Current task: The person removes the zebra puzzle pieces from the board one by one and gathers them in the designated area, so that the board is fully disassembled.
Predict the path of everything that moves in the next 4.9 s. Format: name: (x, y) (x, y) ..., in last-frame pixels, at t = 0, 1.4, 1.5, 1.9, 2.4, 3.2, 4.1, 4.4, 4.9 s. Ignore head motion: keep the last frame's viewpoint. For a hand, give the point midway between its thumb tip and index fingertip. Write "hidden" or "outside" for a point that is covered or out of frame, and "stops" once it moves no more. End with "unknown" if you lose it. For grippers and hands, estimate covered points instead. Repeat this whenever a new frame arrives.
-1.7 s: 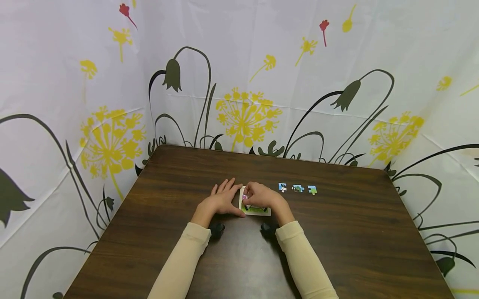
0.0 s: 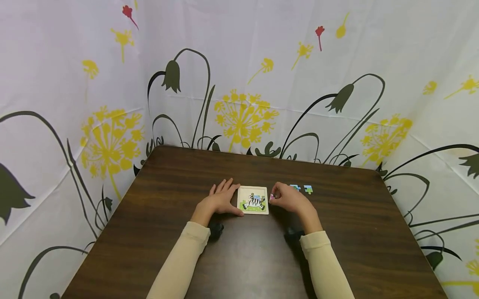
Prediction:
pink puzzle piece: (272, 198) (280, 198) (280, 198) (281, 197) (281, 197) hidden hidden hidden hidden
right hand: (262, 198) (274, 198) (274, 198) (275, 197) (275, 197) (254, 195) (243, 198) stops

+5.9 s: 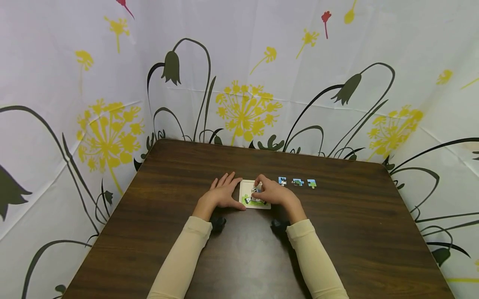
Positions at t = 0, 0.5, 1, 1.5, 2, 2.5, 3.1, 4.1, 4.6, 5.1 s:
zebra-striped puzzle piece: (256, 190) (257, 189) (260, 190) (265, 192) (283, 187) (297, 192) stops
right hand: (244, 190) (244, 190) (247, 190) (257, 190) (270, 188) (285, 191) (289, 191) (290, 194) (290, 194) (276, 190)

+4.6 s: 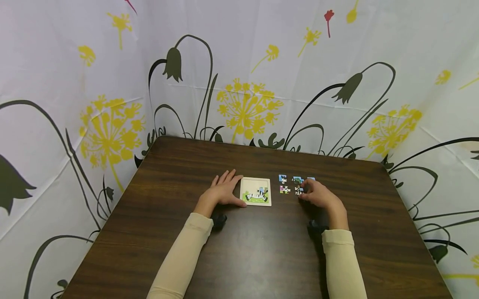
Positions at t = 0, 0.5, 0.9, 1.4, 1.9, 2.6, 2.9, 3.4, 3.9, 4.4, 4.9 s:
right hand: (290, 191) (276, 187) (253, 189) (249, 192) stops

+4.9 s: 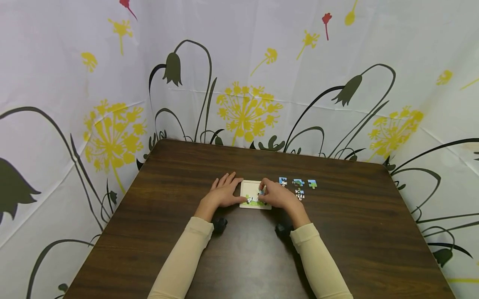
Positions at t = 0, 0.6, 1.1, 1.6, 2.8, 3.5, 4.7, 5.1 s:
blue and green puzzle piece with zebra rump: (261, 192) (261, 192) (262, 193) (263, 193) (264, 192) (265, 191) (314, 192) (314, 194)
right hand: (250, 194) (250, 193) (250, 194) (251, 194) (253, 194) (254, 191) (303, 192) (304, 195)

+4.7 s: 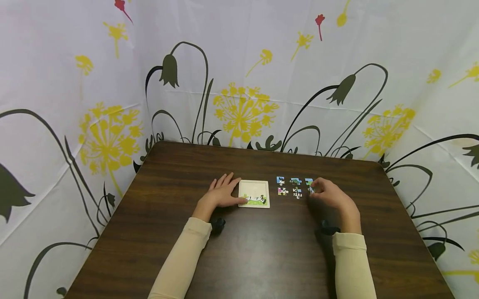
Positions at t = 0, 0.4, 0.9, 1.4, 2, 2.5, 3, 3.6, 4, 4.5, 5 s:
right hand: (300, 191) (301, 194) (301, 192) (302, 194) (302, 193) (285, 187) (244, 193) (237, 196) stops

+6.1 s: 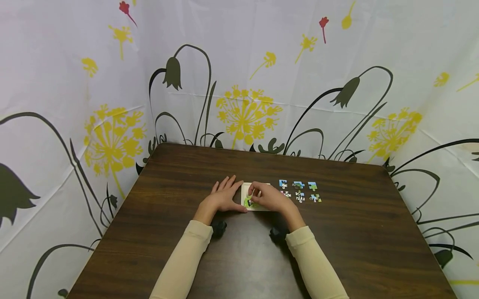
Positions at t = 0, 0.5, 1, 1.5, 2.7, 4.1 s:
green corner puzzle piece: (249, 202) (249, 202) (252, 199) (253, 197) (284, 209) (285, 207)
right hand: (241, 196) (240, 197) (245, 193) (246, 190) (276, 203) (277, 207)

